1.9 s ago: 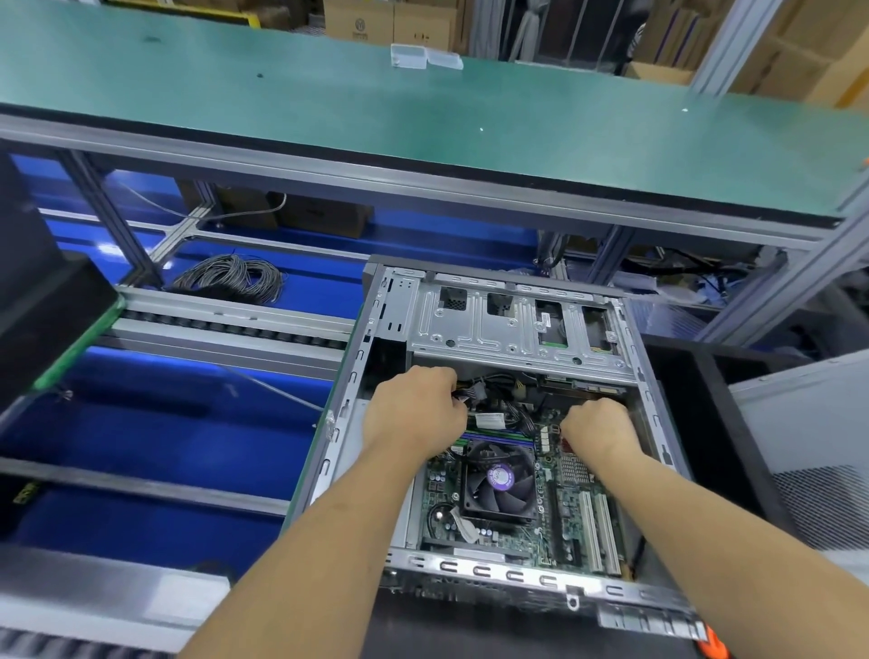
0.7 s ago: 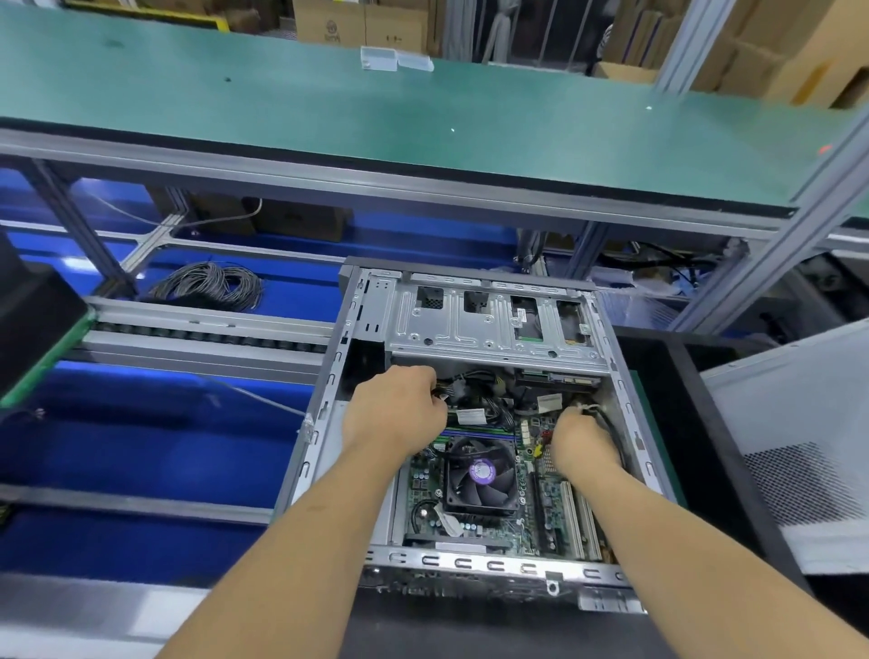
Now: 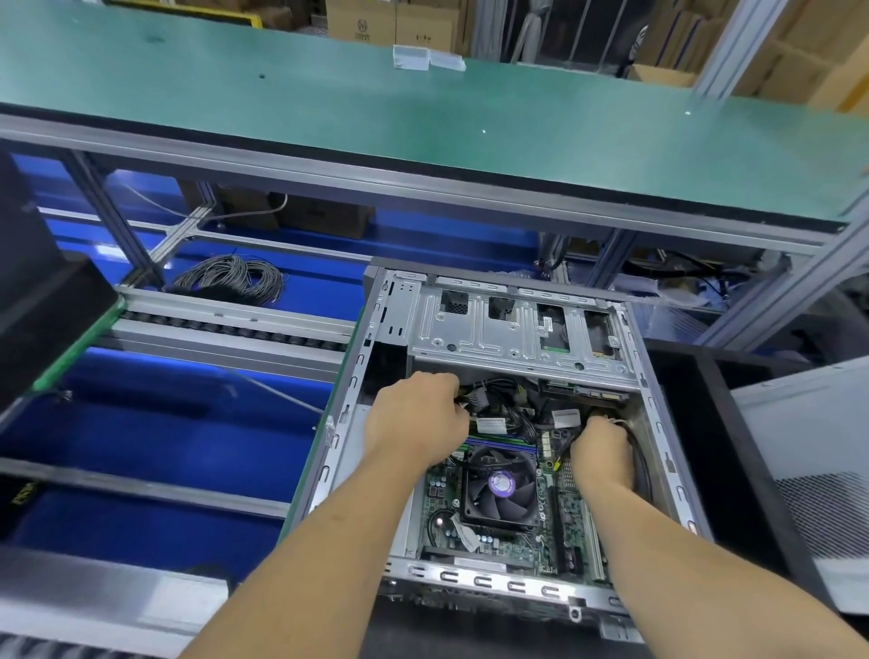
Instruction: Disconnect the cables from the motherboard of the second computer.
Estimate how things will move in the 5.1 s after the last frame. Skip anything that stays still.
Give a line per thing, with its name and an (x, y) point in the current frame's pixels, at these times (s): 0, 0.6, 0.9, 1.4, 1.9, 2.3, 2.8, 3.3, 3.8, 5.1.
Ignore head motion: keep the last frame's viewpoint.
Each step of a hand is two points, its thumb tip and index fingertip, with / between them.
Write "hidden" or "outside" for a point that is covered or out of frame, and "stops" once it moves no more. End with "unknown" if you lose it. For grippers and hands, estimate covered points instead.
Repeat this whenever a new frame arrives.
thick black cable: (639, 459) (653, 464) (647, 463) (646, 555) (646, 555) (646, 555) (646, 555) (646, 555) (646, 555) (623, 462)
right hand: (600, 449)/(589, 448) (598, 440)/(587, 451) (596, 441)/(585, 451) (587, 485)/(593, 463) (597, 448)/(583, 445) (600, 439)/(586, 445) (595, 435)/(585, 433) (597, 433)/(586, 414) (595, 432)/(583, 424) (618, 543)/(617, 543)

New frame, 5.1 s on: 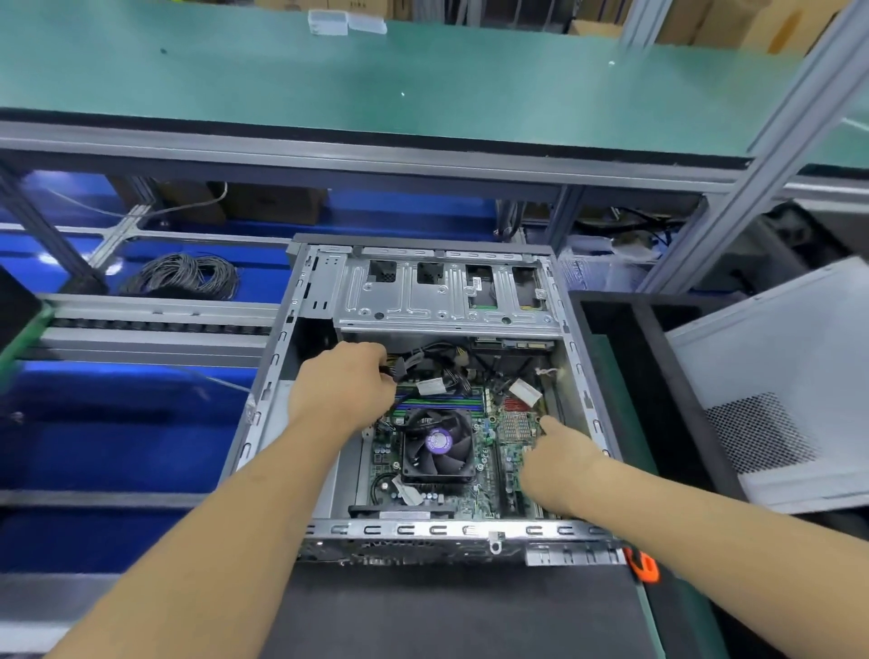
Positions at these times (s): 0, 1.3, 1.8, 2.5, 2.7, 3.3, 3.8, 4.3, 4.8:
right hand: (551, 480)/(552, 481) (515, 502)/(528, 495) (497, 486)/(505, 496) (488, 494)/(501, 498) (489, 496)/(502, 499) (488, 491)/(499, 500) (486, 501)/(500, 505) (472, 480)/(498, 478) (394, 445)/(395, 447)

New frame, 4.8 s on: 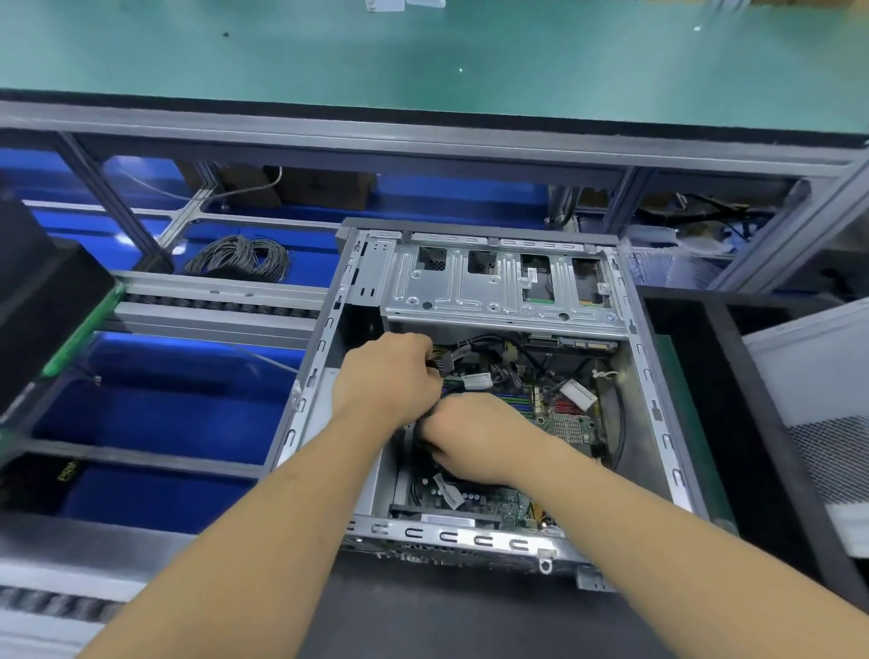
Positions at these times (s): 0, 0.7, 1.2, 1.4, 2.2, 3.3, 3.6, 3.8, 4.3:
power supply cables with black connector: (439, 359) (436, 362) (427, 352) (431, 354) (434, 358) (434, 357) (428, 354) (417, 329) (422, 335)
left hand: (421, 370)/(420, 371) (420, 374)/(418, 375) (413, 360)/(418, 359) (412, 362)/(423, 361) (414, 370)/(421, 368) (418, 374)/(419, 371) (415, 362)/(425, 355) (412, 332)/(410, 344) (416, 336)/(411, 349)
right hand: (437, 441)/(437, 443) (418, 492)/(412, 493) (438, 428)/(432, 430) (427, 470)/(416, 474) (500, 496)/(500, 508) (426, 463)/(425, 460) (455, 392)/(457, 404) (430, 419)/(441, 421) (432, 415)/(424, 417)

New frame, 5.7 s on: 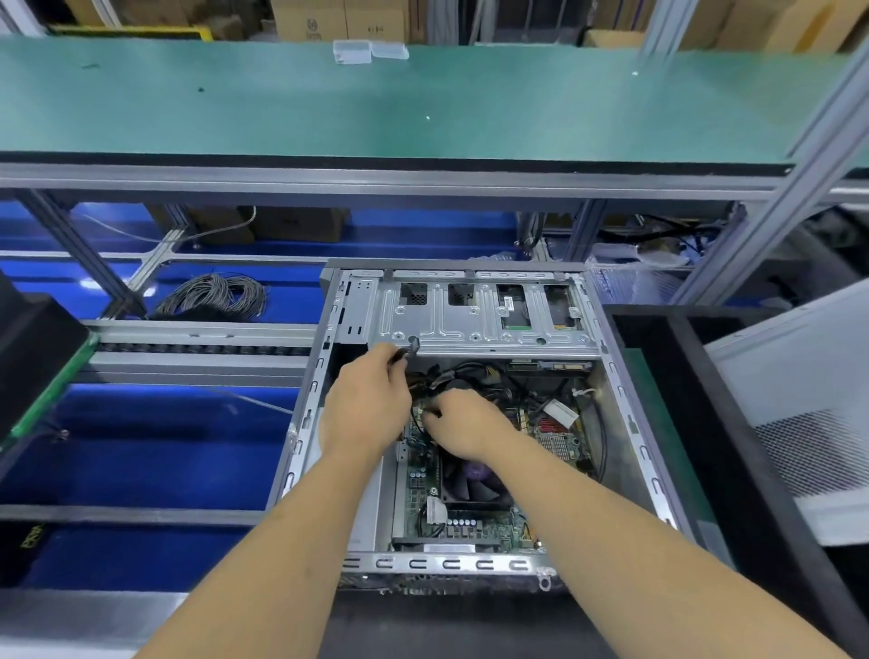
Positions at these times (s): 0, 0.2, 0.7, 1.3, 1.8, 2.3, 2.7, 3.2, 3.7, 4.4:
black cable bundle with white tags: (468, 380) (466, 382) (467, 373) (420, 380) (451, 376) (421, 381) (438, 384) (422, 378) (440, 388) (452, 390)
power supply cables with black connector: (403, 352) (406, 353) (355, 329) (364, 350) (374, 358) (374, 355) (373, 356) (375, 358) (382, 362) (419, 430)
left hand: (398, 360)/(400, 373) (399, 361)/(399, 373) (354, 342)/(361, 349) (362, 362)/(367, 346) (370, 369)/(374, 350) (376, 369)/(376, 346) (375, 367)/(379, 347) (381, 367)/(382, 350) (364, 365)/(378, 362) (564, 394)/(558, 404)
right hand: (428, 420)/(441, 434) (412, 443)/(413, 432) (440, 398)/(448, 413) (423, 388)/(409, 384) (412, 406)/(427, 405) (394, 417)/(381, 420) (445, 385)/(452, 405) (401, 429)/(376, 419) (454, 401)/(439, 385) (693, 433)/(684, 430)

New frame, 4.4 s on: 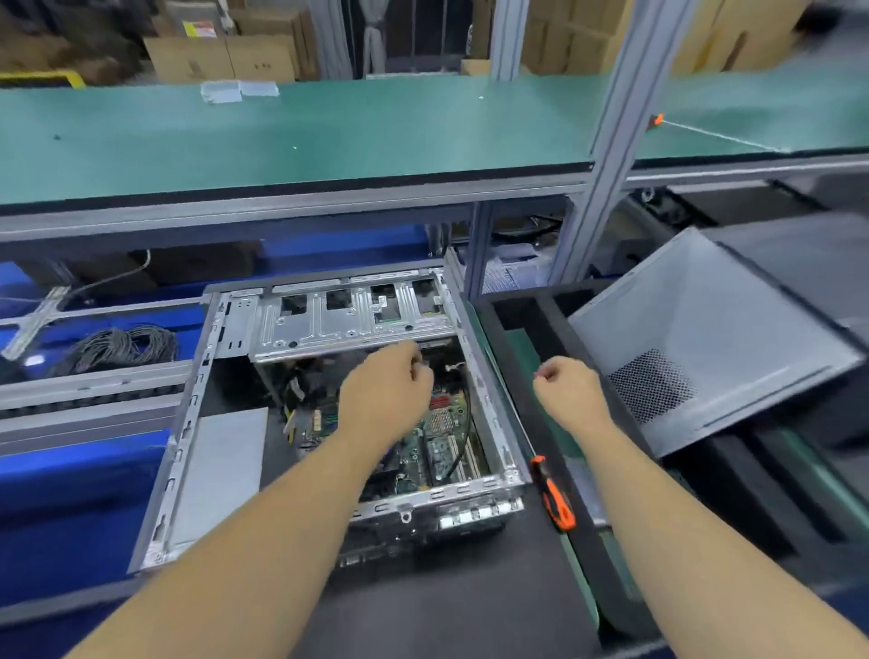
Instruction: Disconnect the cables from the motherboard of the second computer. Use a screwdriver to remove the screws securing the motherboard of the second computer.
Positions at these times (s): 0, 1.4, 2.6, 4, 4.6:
orange and black screwdriver: (542, 470) (252, 137) (253, 265) (244, 270) (242, 272)
power supply cables with black connector: (295, 419) (275, 394) (274, 385) stops
left hand: (418, 365)/(417, 375) (291, 413)/(296, 397) (278, 397)/(264, 427) stops
right hand: (540, 383)/(536, 382) (244, 75)/outside (241, 235)/(233, 181) (229, 242)/(223, 188) (226, 246)/(219, 192)

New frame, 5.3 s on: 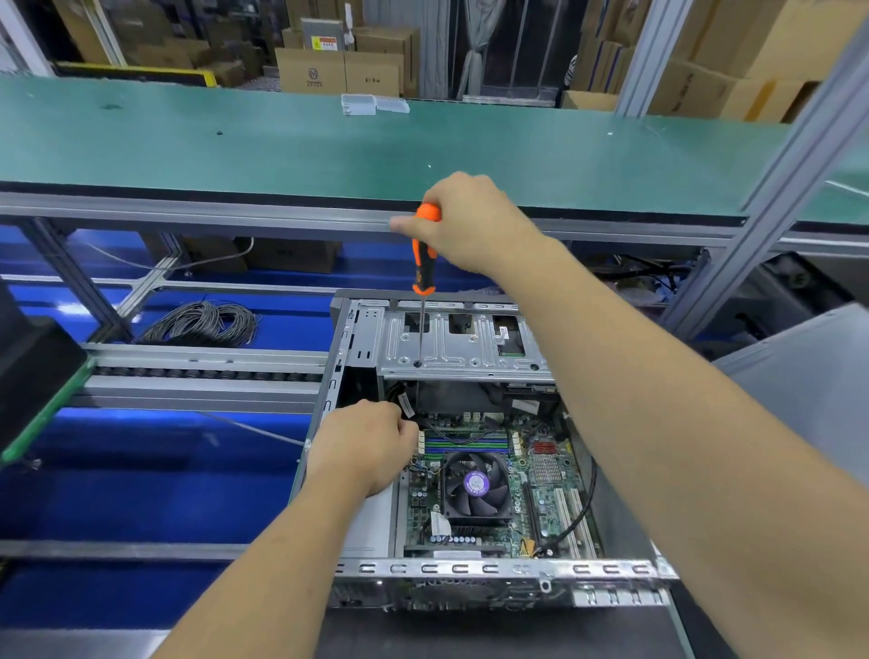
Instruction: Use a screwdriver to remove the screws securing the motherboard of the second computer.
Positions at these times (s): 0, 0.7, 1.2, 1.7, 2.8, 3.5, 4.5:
right hand: (397, 227)/(436, 242) (405, 250)/(430, 253) (394, 252)/(431, 253) (391, 251)/(432, 248) (394, 249)/(431, 246) (405, 257)/(422, 247) (389, 253)/(412, 236)

